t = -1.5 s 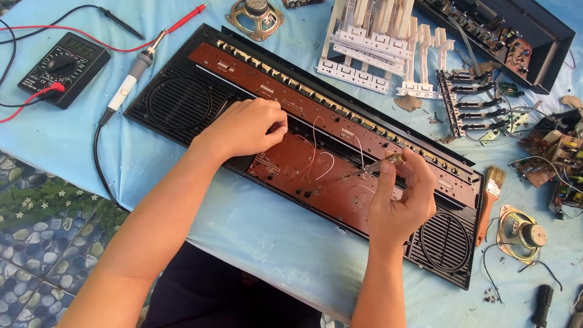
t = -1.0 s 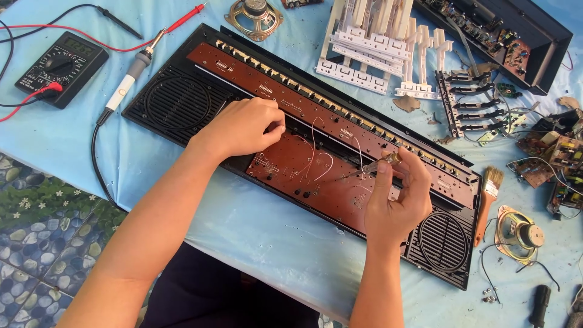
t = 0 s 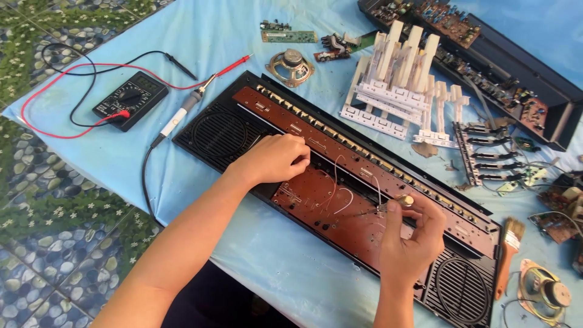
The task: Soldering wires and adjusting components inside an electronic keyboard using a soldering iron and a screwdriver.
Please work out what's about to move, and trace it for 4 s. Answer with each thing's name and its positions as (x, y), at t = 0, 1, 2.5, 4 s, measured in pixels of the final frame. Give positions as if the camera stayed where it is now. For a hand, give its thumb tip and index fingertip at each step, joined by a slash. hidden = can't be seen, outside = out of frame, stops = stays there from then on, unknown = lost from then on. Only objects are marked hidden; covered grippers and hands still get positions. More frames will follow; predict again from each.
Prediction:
right hand: (395, 203)/(411, 197) (383, 208)/(389, 197) (408, 205)/(420, 195) (397, 206)/(405, 197)

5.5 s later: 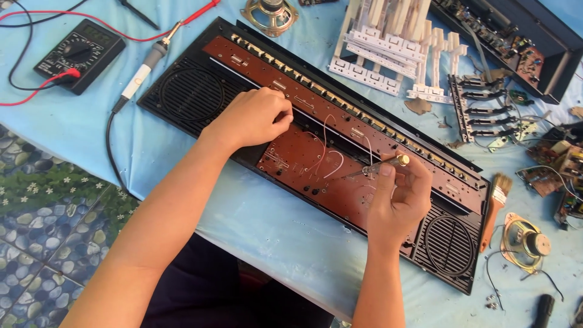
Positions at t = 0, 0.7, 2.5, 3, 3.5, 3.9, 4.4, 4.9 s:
clear-handled tester screwdriver with yellow cap: (376, 168) (362, 168) hidden hidden hidden (505, 177) (444, 185) (437, 183)
right hand: (389, 165)/(399, 155) (377, 166)/(381, 152) unknown

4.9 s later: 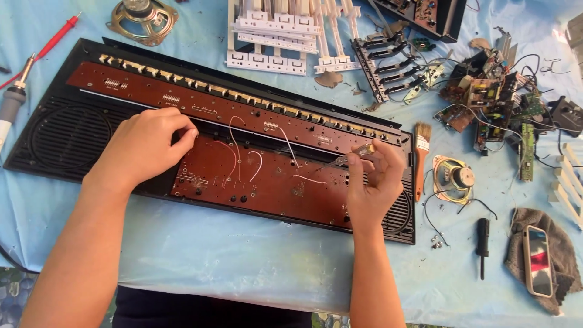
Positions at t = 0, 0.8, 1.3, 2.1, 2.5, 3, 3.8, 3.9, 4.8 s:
clear-handled tester screwdriver with yellow cap: (345, 159) (357, 159) (374, 159) (372, 162) (379, 165) (373, 162) (368, 167) (368, 165) (361, 167)
right hand: (354, 156)/(373, 145) (360, 157)/(366, 150) (373, 155)/(383, 152) (378, 159)/(381, 157) (389, 159)/(389, 159) (383, 157)/(383, 152) (380, 156)/(384, 153) (380, 156)/(383, 153) (373, 155)/(382, 153)

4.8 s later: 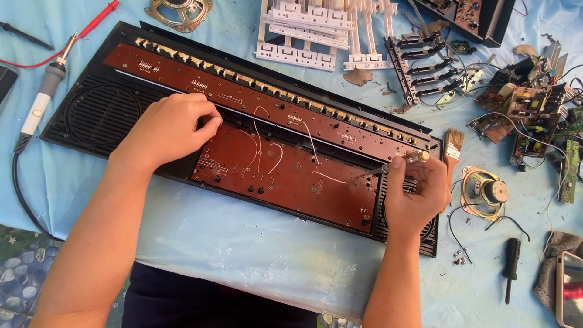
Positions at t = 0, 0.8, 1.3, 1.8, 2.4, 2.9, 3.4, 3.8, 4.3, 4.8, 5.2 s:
clear-handled tester screwdriver with yellow cap: (387, 168) (378, 167) (384, 170) (385, 169) (381, 165) (374, 160) (363, 162) (362, 161) (350, 163) (345, 159) (354, 170)
right hand: (402, 156)/(412, 154) (380, 157)/(391, 158) (393, 160)/(396, 160) (391, 160)/(396, 156) (384, 159)/(391, 153) (378, 156)/(386, 152) (370, 157)/(379, 151) (364, 157)/(374, 150) (352, 160)/(361, 154) (345, 160)/(355, 152) (350, 169)/(363, 161)

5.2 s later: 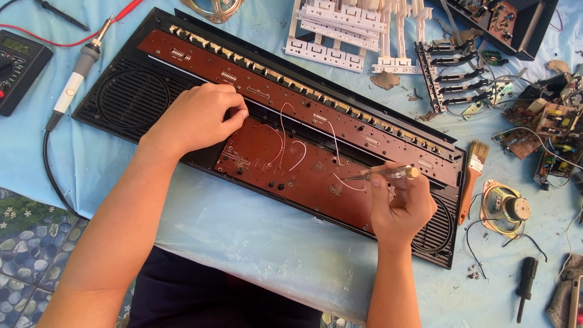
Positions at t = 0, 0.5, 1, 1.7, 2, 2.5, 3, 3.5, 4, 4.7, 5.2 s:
clear-handled tester screwdriver with yellow cap: (379, 175) (363, 176) (396, 191) (389, 192) (379, 191) (365, 188) (331, 180) (358, 178) (358, 168) stops
right hand: (375, 174)/(388, 167) (361, 174)/(371, 166) (389, 188)/(406, 195) (382, 185)/(399, 192) (377, 187)/(389, 183) (360, 189)/(371, 183) (326, 182)/(334, 176) (349, 180)/(361, 174) (355, 170)/(360, 164) (352, 169)/(356, 163) (349, 172)/(354, 164)

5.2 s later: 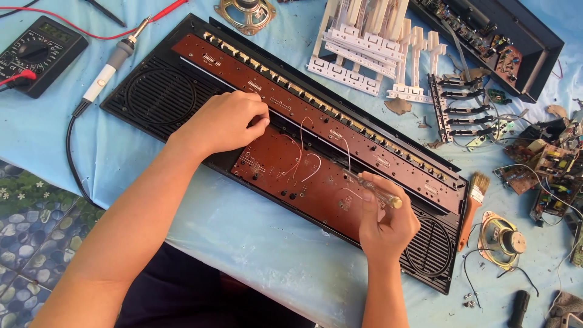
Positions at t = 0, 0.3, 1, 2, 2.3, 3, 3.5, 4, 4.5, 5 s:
clear-handled tester screwdriver with yellow cap: (372, 188) (367, 188) (347, 183) (329, 188) (357, 199) (319, 206) (321, 204) (316, 196) (314, 197) (305, 188)
right hand: (366, 189)/(371, 181) (359, 188)/(364, 182) (341, 185)/(348, 179) (331, 194)/(332, 184) (360, 200)/(364, 196) (321, 211)/(323, 204) (321, 208)/(322, 201) (318, 201)/(317, 191) (312, 202)/(314, 193) (308, 199)/(305, 189)

